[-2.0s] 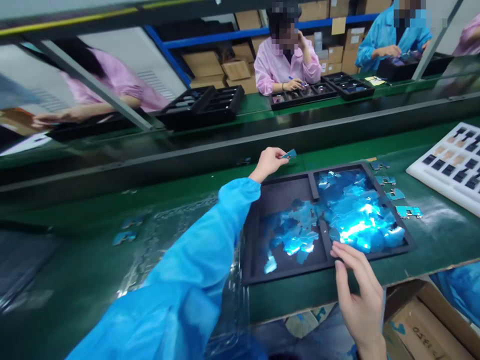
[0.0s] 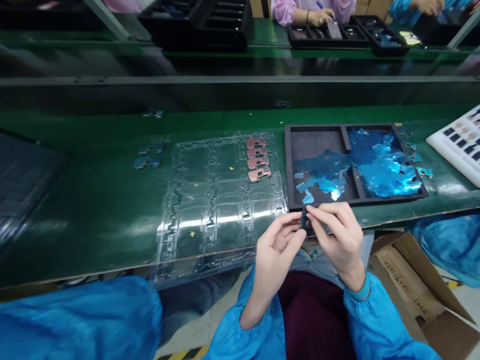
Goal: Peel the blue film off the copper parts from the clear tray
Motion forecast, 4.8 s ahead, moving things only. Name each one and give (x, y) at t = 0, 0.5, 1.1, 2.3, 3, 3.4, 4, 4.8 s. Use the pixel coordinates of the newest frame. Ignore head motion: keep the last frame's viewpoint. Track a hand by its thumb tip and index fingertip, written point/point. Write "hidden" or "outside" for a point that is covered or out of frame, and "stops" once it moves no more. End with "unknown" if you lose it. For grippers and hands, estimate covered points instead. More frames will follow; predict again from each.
copper part with blue film: (304, 218) (306, 222) (295, 213) (266, 192) hidden hidden (263, 192) (263, 192)
copper part with blue film: (283, 103) (283, 103) (283, 103) (283, 103) (283, 103) (319, 83) (388, 124) (359, 207)
left hand: (305, 229)/(302, 217) (305, 225)/(299, 221) (291, 211)/(287, 207) (261, 190)/(266, 191) (304, 164)/(308, 158) (323, 104)/(326, 99) (359, 142)/(354, 143) (326, 215)/(323, 212)
right hand: (314, 216)/(302, 208) (311, 234)/(303, 228) (317, 248)/(313, 250) (350, 186)/(359, 164) (357, 197)/(362, 179) (366, 211)/(367, 196) (375, 182)/(378, 165) (337, 199)/(331, 210)

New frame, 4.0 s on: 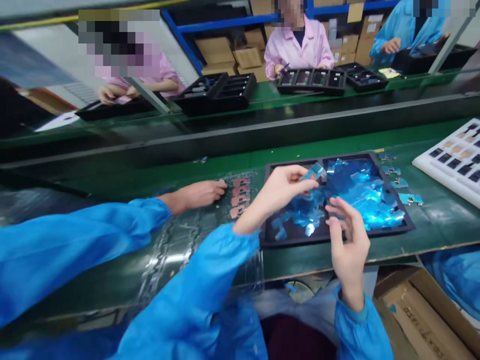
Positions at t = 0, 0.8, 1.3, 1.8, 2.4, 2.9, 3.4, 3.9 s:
copper part with blue film: (314, 173) (248, 269) (238, 266) (232, 270) (238, 275) (232, 253) (219, 261) (228, 254)
left hand: (316, 180)/(314, 181) (279, 263)/(279, 259) (272, 263)/(273, 257) (259, 267)/(264, 255) (251, 270)/(257, 255) (244, 248)/(245, 242) (229, 254)/(232, 252) (236, 249)/(238, 247)
right hand: (332, 222)/(334, 204) (286, 245)/(282, 257) (282, 242)/(276, 243) (272, 256)/(259, 249) (270, 282)/(257, 276) (280, 295)/(265, 298) (311, 208)/(317, 189) (319, 232)/(323, 209)

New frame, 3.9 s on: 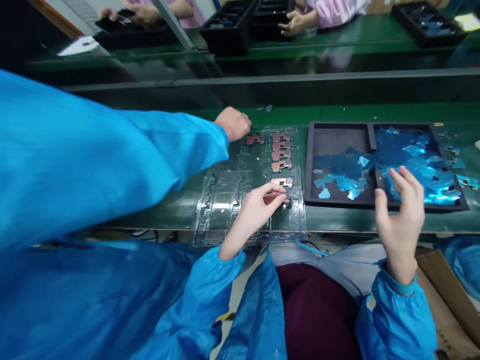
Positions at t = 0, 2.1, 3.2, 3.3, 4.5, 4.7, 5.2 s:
copper part with blue film: (468, 181) outside (325, 216) (326, 223) (302, 200) (296, 201) (299, 202)
left hand: (285, 195)/(285, 195) (323, 235)/(336, 226) (325, 225)/(321, 215) (325, 225)/(321, 217) (301, 200)/(293, 192) (299, 202)/(285, 189) (303, 206)/(292, 199)
right hand: (379, 192)/(389, 170) outside (333, 218)/(327, 204) (334, 220)/(328, 206) (358, 228)/(355, 224) (366, 177)/(363, 169) (306, 205)/(305, 203)

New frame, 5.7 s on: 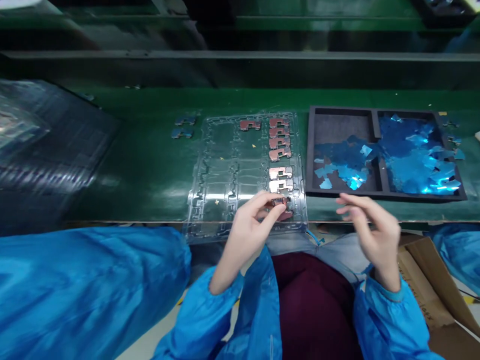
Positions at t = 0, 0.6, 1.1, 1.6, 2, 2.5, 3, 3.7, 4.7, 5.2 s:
copper part with blue film: (457, 154) (457, 154) (448, 160) outside (333, 204) (327, 204) (331, 205) (323, 204) (306, 193) (311, 196)
right hand: (351, 209)/(341, 197) outside (446, 158)/(453, 159) outside (345, 210)/(354, 196) (341, 200)/(335, 205) (341, 206)/(333, 197) (338, 226)/(332, 226) (327, 193)/(329, 178) (322, 200)/(320, 201)

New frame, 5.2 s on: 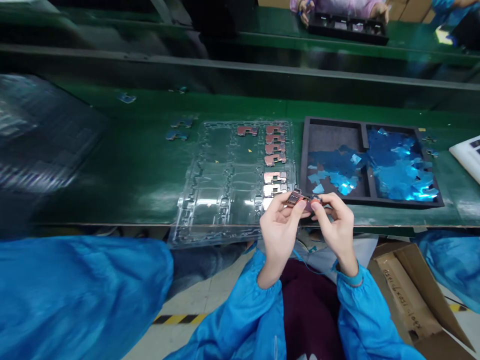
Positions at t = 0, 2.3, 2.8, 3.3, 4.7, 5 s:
copper part with blue film: (304, 200) hidden (278, 215) (273, 218) stops
copper part with blue film: (432, 153) (432, 153) (436, 168) (390, 211) (317, 221) (309, 213)
right hand: (314, 204)/(312, 205) (471, 174)/(466, 175) (432, 146)/(436, 159) (374, 214)/(383, 209) (325, 235)/(315, 230) (331, 246)/(324, 247)

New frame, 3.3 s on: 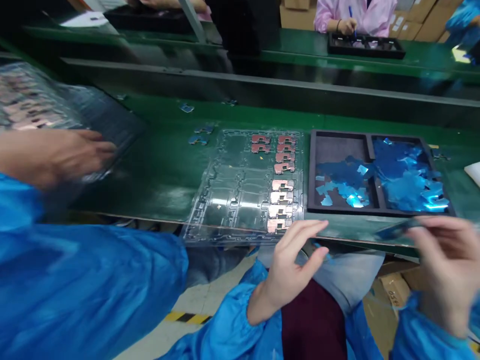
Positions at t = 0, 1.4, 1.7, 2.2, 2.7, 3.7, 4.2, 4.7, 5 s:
copper part with blue film: (396, 230) (320, 233) (313, 224) (305, 215) (306, 214) (259, 158) stops
copper part with blue film: (230, 102) (230, 102) (230, 102) (230, 102) (230, 102) (230, 102) (269, 93) (315, 82) (443, 160)
left hand: (321, 244)/(329, 228) (316, 231)/(314, 224) (309, 219)/(308, 213) (304, 215)/(294, 204) (302, 213)/(293, 207) (260, 156)/(263, 158) unknown
right hand: (379, 232)/(390, 227) (328, 248)/(319, 243) (334, 261)/(327, 261) (364, 183)/(368, 171) (311, 221)/(311, 222) (336, 228)/(329, 219) (345, 237)/(337, 228) (344, 224)/(335, 218) (335, 196)/(340, 178)

